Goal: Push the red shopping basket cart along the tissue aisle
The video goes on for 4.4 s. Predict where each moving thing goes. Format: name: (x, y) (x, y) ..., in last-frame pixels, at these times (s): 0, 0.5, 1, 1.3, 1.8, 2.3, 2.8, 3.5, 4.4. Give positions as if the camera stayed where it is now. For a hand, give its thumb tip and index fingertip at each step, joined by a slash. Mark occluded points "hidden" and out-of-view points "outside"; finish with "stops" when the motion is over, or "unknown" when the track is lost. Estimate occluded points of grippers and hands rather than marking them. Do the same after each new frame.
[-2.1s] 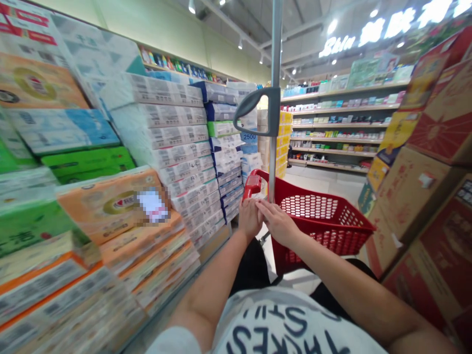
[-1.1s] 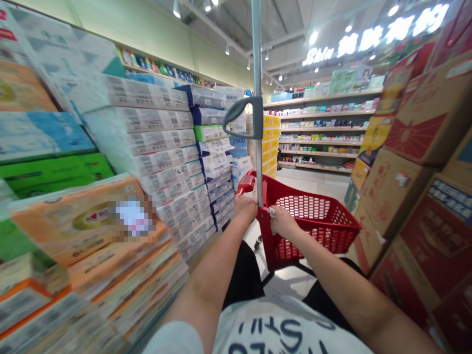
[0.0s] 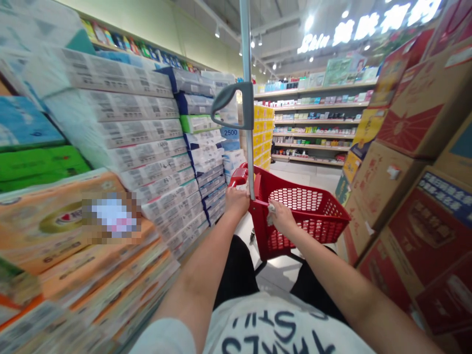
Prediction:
small grey cleaning cloth: (271, 213) (265, 212) (259, 209) (260, 208) (263, 208) (261, 209) (268, 209) (266, 210) (277, 213)
right hand: (272, 212)/(269, 202) (267, 211)/(264, 201) (264, 215)/(257, 201) (264, 214)/(259, 201) (267, 213)/(263, 202) (264, 213)/(259, 200) (268, 212)/(262, 201) (269, 213)/(264, 201) (279, 216)/(273, 204)

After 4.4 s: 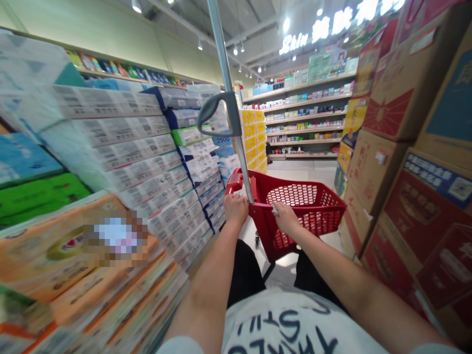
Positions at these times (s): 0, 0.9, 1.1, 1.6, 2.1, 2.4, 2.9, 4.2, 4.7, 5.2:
red shopping basket cart: (286, 208) (279, 207) (278, 208) (279, 209) (278, 209) (277, 210) (277, 210) (278, 213) (275, 215) (264, 211)
small grey cleaning cloth: (275, 211) (269, 212) (273, 215) (268, 214) (276, 215) (266, 215) (273, 214) (283, 217) (270, 223) (257, 221)
left hand: (246, 198)/(245, 203) (239, 199)/(239, 205) (236, 200)/(235, 206) (238, 201)/(237, 205) (238, 201)/(236, 206) (238, 201)/(237, 206) (237, 202)/(237, 207) (237, 203)/(238, 207) (235, 205)/(236, 209) (229, 203)/(230, 207)
right hand: (277, 214)/(270, 203) (271, 214)/(266, 210) (276, 216)/(269, 211) (270, 218)/(262, 206) (278, 217)/(271, 208) (269, 216)/(262, 207) (276, 217)/(270, 211) (285, 217)/(281, 216) (269, 220)/(263, 211) (254, 218)/(250, 210)

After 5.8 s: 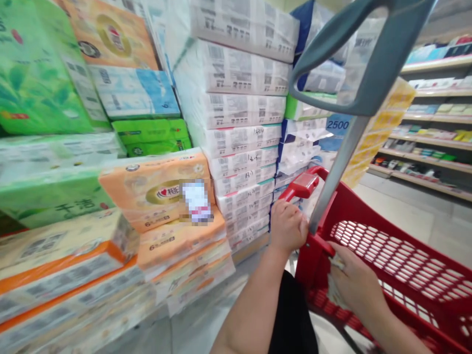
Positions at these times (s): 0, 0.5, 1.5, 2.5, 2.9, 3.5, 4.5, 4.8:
red shopping basket cart: (376, 261) (335, 239) (342, 241) outside outside outside outside outside
small grey cleaning cloth: (336, 277) (316, 264) (311, 252) (455, 334) outside outside outside outside
left hand: (306, 218)/(304, 222) (281, 207)/(282, 213) (293, 215)/(292, 219) (419, 281)/(402, 280) (417, 281)/(397, 281) (398, 278)/(384, 277) (403, 277)/(389, 279) (403, 279)/(390, 280)
right hand: (337, 262)/(327, 245) (314, 253)/(307, 231) (311, 253)/(305, 227) (471, 352)/(445, 304) outside outside outside outside/(466, 328)

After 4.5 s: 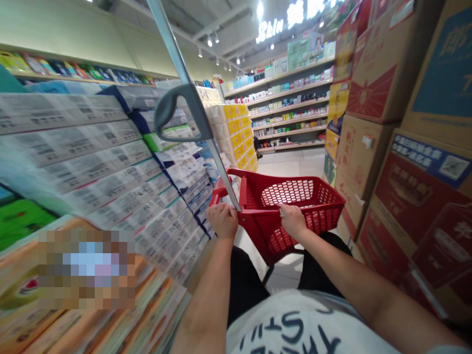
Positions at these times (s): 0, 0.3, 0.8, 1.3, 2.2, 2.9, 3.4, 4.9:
small grey cleaning cloth: (282, 214) (270, 217) (269, 217) (290, 216) (278, 224) (274, 223) (278, 223) (291, 222)
left hand: (231, 206)/(233, 211) (231, 207)/(232, 211) (231, 207)/(231, 211) (226, 209)/(226, 201) (268, 220)/(267, 216) (270, 217)/(264, 216) (265, 212)/(262, 215) (266, 215)/(263, 218)
right hand: (284, 215)/(277, 205) (273, 219)/(265, 208) (273, 219)/(264, 208) (293, 217)/(286, 211) (275, 215)/(274, 214) (274, 212)/(276, 216) (277, 211)/(279, 215) (293, 214)/(291, 213)

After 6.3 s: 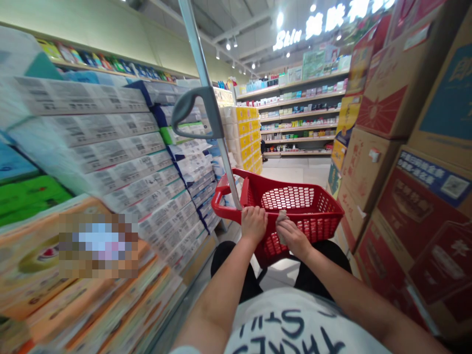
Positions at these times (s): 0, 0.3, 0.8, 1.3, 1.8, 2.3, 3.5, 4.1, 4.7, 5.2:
small grey cleaning cloth: (281, 222) (282, 223) (276, 228) (279, 228) (277, 226) (272, 226) (271, 230) (272, 229) (271, 233) (270, 235)
right hand: (284, 232)/(275, 227) (283, 230)/(274, 228) (280, 233)/(272, 231) (281, 231)/(275, 231) (281, 233)/(272, 232) (276, 235)/(269, 234) (274, 237)/(268, 238) (275, 236)/(269, 236) (274, 241)/(268, 240) (272, 244)/(266, 242)

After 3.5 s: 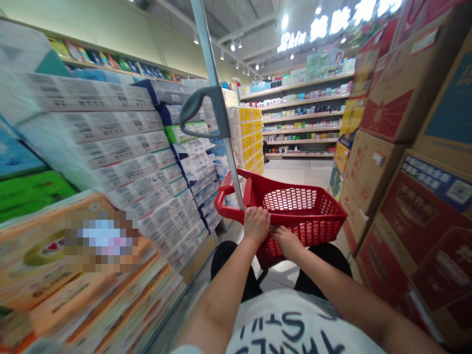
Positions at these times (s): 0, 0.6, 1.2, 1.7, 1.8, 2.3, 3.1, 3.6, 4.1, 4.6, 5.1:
small grey cleaning cloth: (273, 230) (273, 229) (273, 233) (272, 235) (272, 235) (270, 237) (268, 240) (272, 235) (271, 235) (274, 228) (278, 226)
right hand: (275, 238)/(270, 238) (276, 237)/(270, 237) (275, 241)/(269, 241) (273, 245)/(267, 243) (273, 246)/(266, 243) (271, 247)/(267, 246) (270, 250)/(264, 250) (275, 245)/(269, 241) (274, 244)/(268, 242) (280, 235)/(275, 237) (282, 234)/(275, 233)

